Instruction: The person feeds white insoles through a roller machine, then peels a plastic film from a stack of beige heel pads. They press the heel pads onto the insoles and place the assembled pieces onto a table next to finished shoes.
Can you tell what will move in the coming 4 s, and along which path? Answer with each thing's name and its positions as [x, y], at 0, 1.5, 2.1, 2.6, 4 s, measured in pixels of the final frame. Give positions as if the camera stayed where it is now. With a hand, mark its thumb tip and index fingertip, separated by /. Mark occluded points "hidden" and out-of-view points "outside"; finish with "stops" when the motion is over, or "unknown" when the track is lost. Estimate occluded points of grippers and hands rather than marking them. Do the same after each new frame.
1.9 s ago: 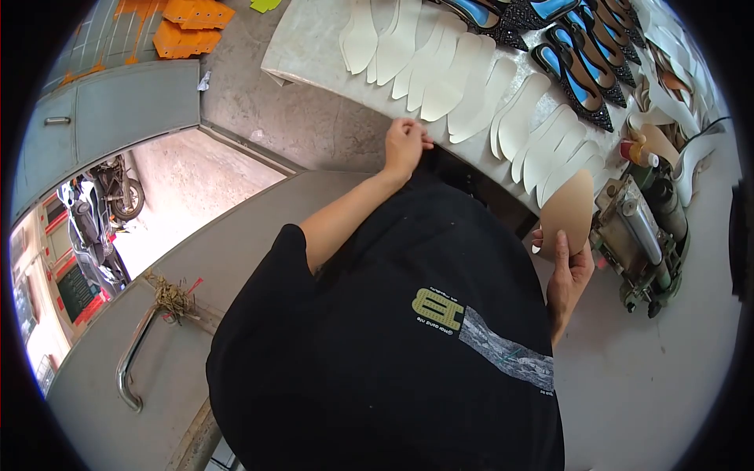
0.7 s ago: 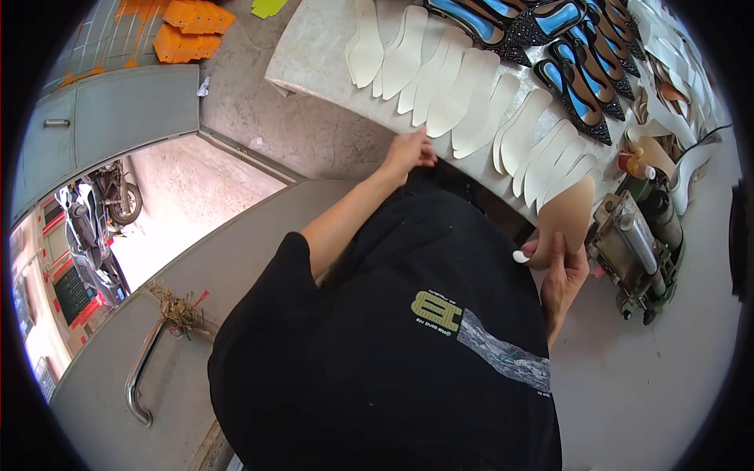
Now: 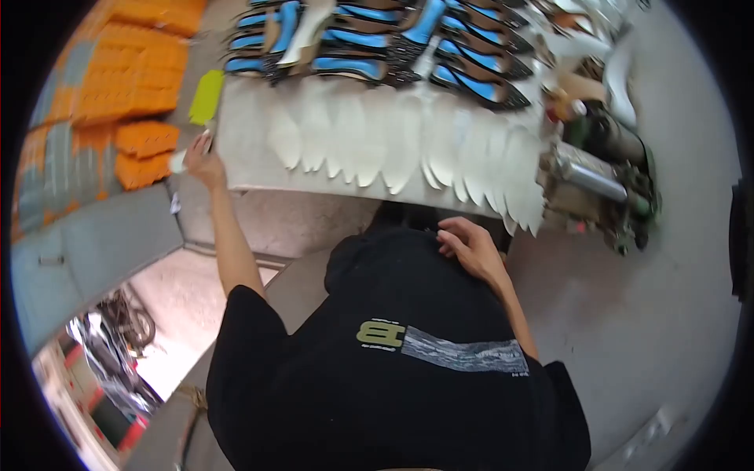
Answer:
single white insole with beige face: [188, 154] [236, 155] stops
small bunch of white insoles: [483, 159] [495, 168] [509, 208] [491, 198] [466, 153]
left hand: [213, 146]/[208, 137] [474, 189]/[469, 198] [465, 205]/[456, 218] [421, 175]/[431, 201] [366, 233]/[362, 228]
right hand: [446, 237]/[442, 229] [524, 214]/[529, 211] [525, 264]/[528, 253] [487, 254]/[490, 238] [400, 251]/[396, 251]

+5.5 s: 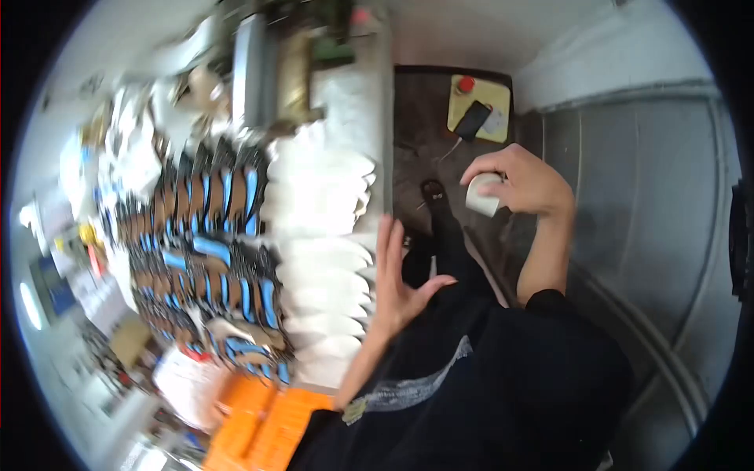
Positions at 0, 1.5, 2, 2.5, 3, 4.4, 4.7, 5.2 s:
large bunch of white insoles: [324, 294] [326, 302] [325, 301] [305, 315] [336, 324] [320, 341] [298, 343] [278, 371]
left hand: [448, 276]/[413, 233] [336, 331]/[318, 334] [337, 328]/[322, 334] [337, 336]/[328, 337] [340, 348]/[329, 352] [336, 360]/[332, 345] [324, 368]/[315, 351] [307, 393]/[293, 379]
right hand: [499, 191]/[479, 179] [337, 289]/[339, 277] [339, 285]/[337, 268] [289, 346]/[280, 326] [351, 315]/[350, 293] [327, 327]/[329, 322] [316, 341]/[315, 330] [347, 195]/[361, 190]

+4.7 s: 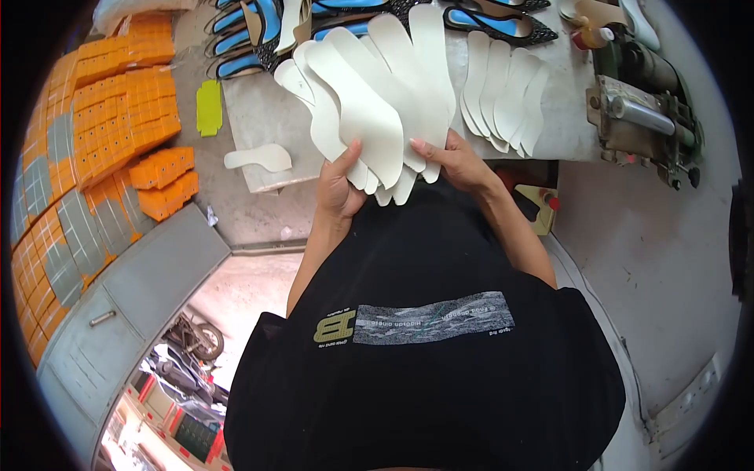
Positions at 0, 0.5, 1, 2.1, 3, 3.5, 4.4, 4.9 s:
large bunch of white insoles: [371, 104] [314, 80] [245, 54] outside outside outside hidden hidden
thick stack of cream insoles: [295, 24] [295, 24] [295, 24] [295, 24] [296, 3] [294, 3] [307, 147] [400, 167]
thin bunch of curled cream insoles: hidden hidden hidden hidden hidden hidden [315, 148] [493, 145]
left hand: [352, 150]/[359, 126] [297, 135]/[306, 105] [238, 106]/[243, 79] outside [217, 108]/[209, 103] [248, 165]/[235, 164] [283, 136]/[313, 112] [416, 159]/[426, 131]
right hand: [414, 143]/[403, 128] [523, 144]/[514, 147] [509, 131]/[515, 120] unknown

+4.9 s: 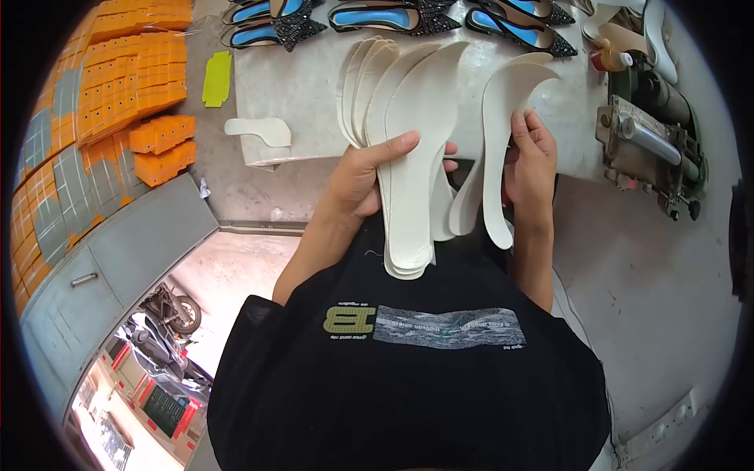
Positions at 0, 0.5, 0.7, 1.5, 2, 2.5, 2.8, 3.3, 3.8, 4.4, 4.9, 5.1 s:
thick stack of cream insoles: [403, 153] [405, 135] [387, 131] [386, 138] [333, 142] [325, 126] [299, 132] [276, 127] [264, 128] [268, 128] [280, 126] [282, 134]
thin bunch of curled cream insoles: [501, 144] [456, 173] [431, 178] [435, 75] stops
left hand: [422, 145]/[435, 120] [415, 120]/[421, 96] [394, 117]/[399, 103] [375, 106]/[414, 101] [359, 151]/[356, 91] [351, 155]/[329, 70] [306, 115]/[302, 68] [304, 136]/[287, 85] [289, 122]/[267, 66] [279, 119]/[267, 72] [297, 126]/[281, 77] [270, 113]/[266, 90]
right hand: [513, 117]/[498, 106] [475, 152]/[478, 124] [452, 161]/[469, 119] [438, 92]/[438, 76] [368, 121]/[354, 103] [359, 130]/[345, 120] [336, 126]/[326, 120] [329, 116]/[313, 107] [311, 122]/[304, 114] [307, 122]/[299, 117] [314, 123]/[326, 129] [343, 130]/[366, 139]

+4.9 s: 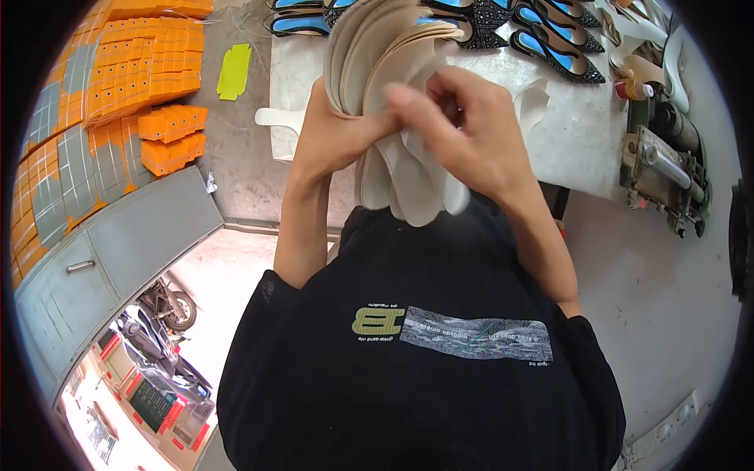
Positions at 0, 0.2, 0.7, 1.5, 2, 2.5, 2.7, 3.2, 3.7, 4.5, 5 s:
thick stack of cream insoles: [389, 112] [375, 122] [421, 144] [472, 133] [458, 115] [451, 131] [443, 130] [451, 136] [425, 122] [406, 116] [394, 122]
left hand: [406, 116]/[390, 62] [360, 97]/[352, 73] [411, 112]/[411, 95] [485, 143]/[498, 101] [455, 144]/[471, 68] [452, 145]/[449, 69] [448, 137]/[437, 72] [466, 150]/[461, 89] [448, 106]/[434, 57] [401, 98]/[404, 66] [379, 96]/[382, 69]
right hand: [423, 116]/[434, 125] [444, 129]/[463, 143] [479, 178]/[479, 167] [520, 129]/[518, 109] [501, 107]/[503, 104] [497, 115]/[499, 103] [495, 113]/[495, 99] [505, 117]/[511, 114] [470, 133]/[481, 137] [450, 133]/[452, 131] [459, 133]/[473, 152]

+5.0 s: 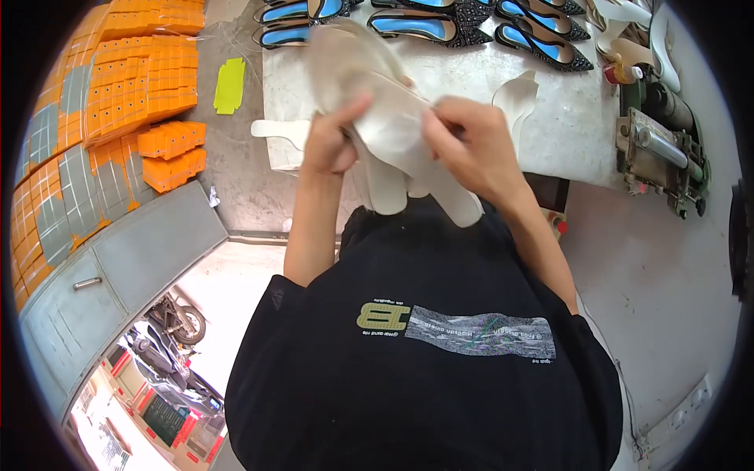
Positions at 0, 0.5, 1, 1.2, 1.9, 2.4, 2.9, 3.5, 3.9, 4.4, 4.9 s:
thick stack of cream insoles: [377, 124] [359, 118] [354, 146] [379, 146] [373, 163] [405, 151] [376, 162] [388, 155] [359, 146] [386, 142] [364, 142]
small stack of beige-faced insoles: hidden hidden hidden hidden [442, 181] [471, 181] [484, 150] [475, 154] [573, 153] [497, 100] [497, 100]
single cream insole: hidden hidden hidden hidden hidden hidden [426, 192] [438, 172] [397, 153] [440, 148] [444, 115]
clear plastic film: [406, 135] [403, 150] [569, 200] [556, 199] [479, 199] [497, 200] [517, 220] [505, 232] hidden hidden hidden
left hand: [361, 100]/[364, 74] [331, 79]/[320, 52] [320, 81]/[344, 72] [365, 73]/[378, 65] [417, 172]/[397, 109] [437, 161]/[423, 101] [380, 132]/[386, 110] [403, 160]/[406, 108] [372, 145]/[373, 112] [402, 136]/[398, 105] [351, 121]/[361, 106]
right hand: [440, 128]/[456, 146] [425, 145]/[449, 149] [582, 200]/[575, 184] [469, 191]/[466, 166] [429, 198]/[453, 125] [454, 200]/[475, 121] [502, 171]/[475, 136] [470, 191]/[466, 119] [557, 158]/[567, 129] [493, 139]/[501, 119] [464, 108]/[465, 100]

